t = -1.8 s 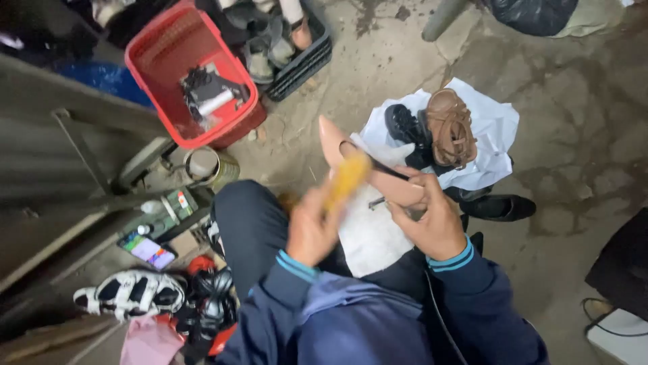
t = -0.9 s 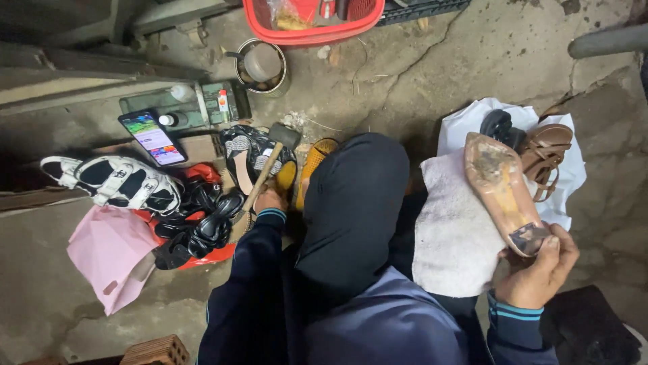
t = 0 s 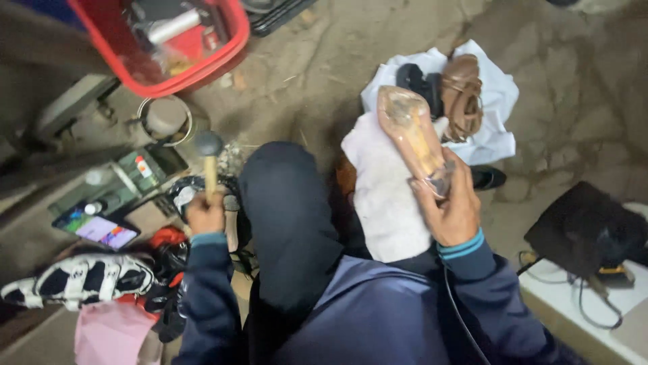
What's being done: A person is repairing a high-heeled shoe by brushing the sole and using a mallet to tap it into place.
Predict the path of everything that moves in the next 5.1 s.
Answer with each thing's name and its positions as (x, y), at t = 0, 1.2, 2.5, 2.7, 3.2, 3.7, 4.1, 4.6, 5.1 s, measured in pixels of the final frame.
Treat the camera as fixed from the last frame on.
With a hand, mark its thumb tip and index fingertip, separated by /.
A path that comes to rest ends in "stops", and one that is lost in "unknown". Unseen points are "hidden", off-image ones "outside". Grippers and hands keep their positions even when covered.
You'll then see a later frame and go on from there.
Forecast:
beige high-heeled shoe: (415, 140) (429, 150) (425, 147) (430, 148) (422, 155) (425, 160) (421, 159) (438, 173) (438, 183)
rubber mallet with wooden handle: (210, 160) (419, 196) (410, 188) (417, 183) (406, 176) (402, 179) (395, 168) (370, 153) (374, 144)
left hand: (218, 193)/(216, 195) (417, 216)/(411, 207) (410, 207)/(399, 179) (417, 201)/(407, 205) (404, 195)/(380, 213) (404, 197)/(396, 196) (397, 187)/(394, 197) (367, 171)/(379, 172) (369, 157)/(377, 166)
right hand: (417, 182)/(447, 152) (425, 194)/(450, 154) (424, 191)/(442, 154) (414, 186)/(446, 138) (418, 190)/(441, 146) (427, 195)/(446, 153) (423, 190)/(441, 154) (437, 198)/(458, 163) (443, 210)/(465, 176)

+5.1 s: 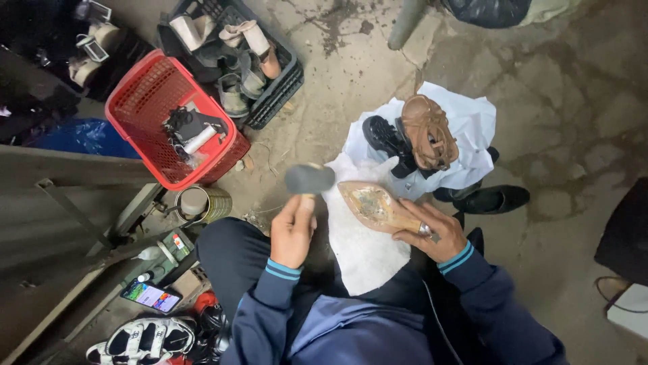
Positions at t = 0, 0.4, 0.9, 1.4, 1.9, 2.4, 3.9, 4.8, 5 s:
beige high-heeled shoe: (383, 210) (377, 212) (373, 210) (369, 210) (366, 209) (358, 208) (338, 187) (333, 191) (351, 180)
rubber mallet with wooden handle: (309, 189) (321, 193) (294, 180) (300, 183) (317, 189) (319, 191) (349, 199) stops
left hand: (306, 199)/(318, 206) (320, 207)/(326, 203) (297, 197)/(310, 199) (301, 200)/(312, 203) (315, 204)/(319, 195) (320, 206)/(317, 195) (341, 217)/(333, 197) (341, 215)/(336, 197) (337, 220)/(333, 203)
right hand: (397, 234)/(403, 198) (388, 237)/(394, 202) (384, 236)/(391, 200) (380, 234)/(385, 198) (376, 232)/(384, 196) (367, 228)/(374, 191) (360, 224)/(381, 188) (358, 225)/(377, 187) (358, 218)/(381, 185)

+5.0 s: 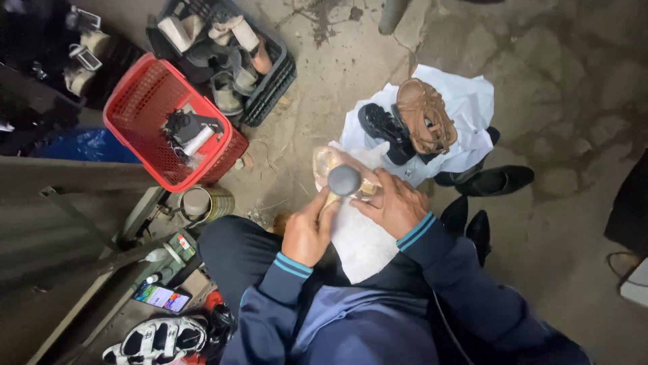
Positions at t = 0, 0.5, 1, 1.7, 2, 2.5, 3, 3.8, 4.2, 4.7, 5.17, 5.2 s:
beige high-heeled shoe: (346, 166) (350, 167) (352, 167) (354, 168) (356, 168) (368, 182) (366, 180) (379, 194) (382, 202) (381, 201) (374, 198) (370, 196)
rubber mallet with wooden handle: (340, 188) (334, 204) (335, 213) (343, 206) (342, 203) (328, 200) (333, 204) (326, 196) (309, 188) (299, 178) (303, 174) (295, 170)
left hand: (333, 207)/(329, 191) (332, 223)/(334, 229) (331, 233)/(333, 213) (340, 224)/(331, 203) (338, 223)/(331, 205) (326, 221)/(318, 206) (334, 221)/(326, 232) (325, 212)/(324, 205) (311, 203)/(322, 207) (299, 194)/(309, 187) (301, 186)/(311, 184) (295, 183)/(307, 183)
right hand: (355, 204)/(376, 170) (359, 203)/(375, 166) (361, 210)/(378, 164) (365, 216)/(379, 161) (366, 214)/(380, 166) (386, 221)/(394, 175) (374, 213)/(385, 172) (396, 222)/(399, 182) (399, 229)/(404, 188) (401, 229)/(404, 189) (393, 221)/(392, 182) (392, 220)/(391, 181)

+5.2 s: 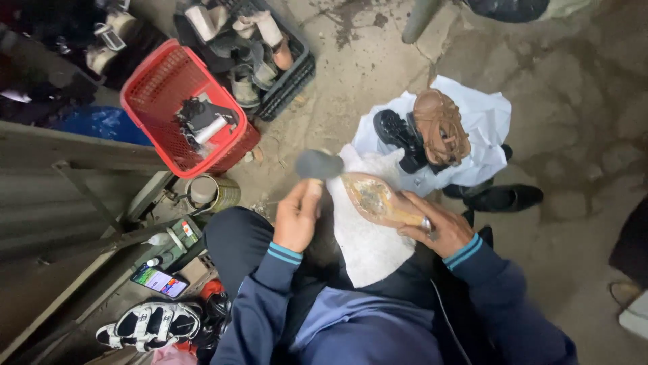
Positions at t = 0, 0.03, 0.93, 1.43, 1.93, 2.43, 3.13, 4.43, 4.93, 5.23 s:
beige high-heeled shoe: (385, 204) (381, 201) (370, 195) (371, 191) (369, 186) (351, 179) (354, 188) (367, 172) (369, 174) (376, 184)
rubber mallet with wooden handle: (317, 173) (309, 168) (323, 172) (341, 181) (345, 189) (361, 190) (360, 178) (356, 207) (346, 195) (340, 195)
left hand: (314, 184)/(324, 184) (308, 181)/(320, 182) (323, 187)/(330, 190) (337, 200)/(333, 177) (340, 205)/(333, 187) (347, 205)/(347, 185) (343, 194)/(350, 181) (352, 225)/(345, 207) (343, 213)/(335, 195) (333, 216)/(331, 203)
right hand: (402, 229)/(405, 189) (402, 227)/(404, 188) (380, 217)/(387, 176) (370, 211)/(390, 163) (367, 210)/(388, 162) (367, 216)/(387, 183) (365, 218)/(387, 188) (370, 213)/(390, 167) (372, 209)/(388, 169) (391, 219)/(403, 177)

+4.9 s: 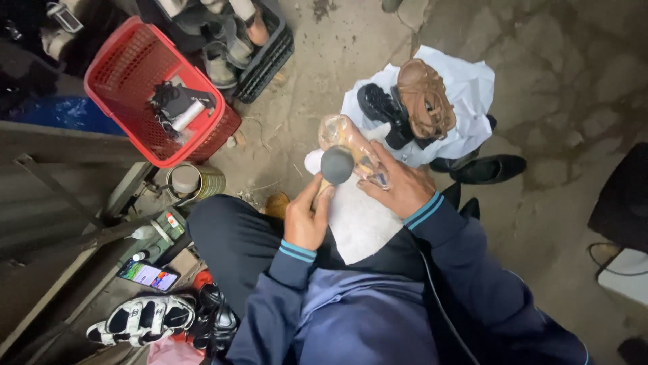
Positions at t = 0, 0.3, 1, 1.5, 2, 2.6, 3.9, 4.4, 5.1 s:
beige high-heeled shoe: (355, 149) (363, 159) (378, 178) (382, 184) (385, 187) (373, 183) (355, 155) (348, 146) (349, 150)
rubber mallet with wooden handle: (333, 172) (326, 172) (313, 180) (319, 172) (321, 164) (320, 160) (328, 166) (333, 172) (342, 188)
left hand: (330, 190)/(322, 173) (321, 195)/(318, 181) (310, 199)/(322, 211) (314, 192)/(320, 187) (315, 183)/(319, 172) (315, 182)/(327, 183) (324, 185)/(314, 167) (330, 192)/(322, 172) (338, 206)/(329, 189)
right hand: (360, 184)/(374, 143) (379, 194)/(389, 151) (403, 214)/(406, 170) (407, 219)/(407, 174) (407, 221)/(408, 177) (398, 213)/(399, 172) (358, 186)/(371, 146) (355, 182)/(372, 143) (357, 192)/(375, 143)

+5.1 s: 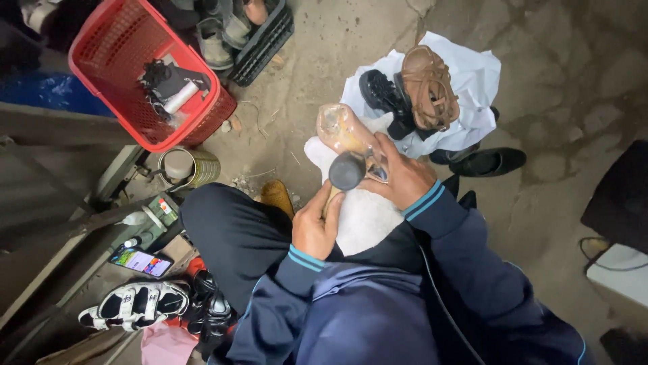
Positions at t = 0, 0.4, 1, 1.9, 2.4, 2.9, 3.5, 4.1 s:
beige high-heeled shoe: (351, 140) (354, 137) (363, 143) (372, 154) (379, 170) (379, 178) (379, 175) (375, 171)
rubber mallet with wooden handle: (343, 179) (340, 179) (343, 148) (337, 146) (345, 155) (327, 147) (314, 147) (323, 147)
left hand: (339, 199)/(329, 180) (338, 202)/(332, 181) (338, 169)/(330, 152) (328, 171)/(324, 156) (336, 177)/(332, 161) (323, 168)/(319, 150) (310, 167)/(313, 159) (318, 169)/(314, 155)
right hand: (359, 184)/(378, 132) (361, 181)/(379, 133) (362, 183)/(380, 132) (383, 190)/(399, 144) (394, 204)/(401, 158) (397, 211)/(404, 167) (397, 212)/(407, 168) (390, 205)/(403, 160)

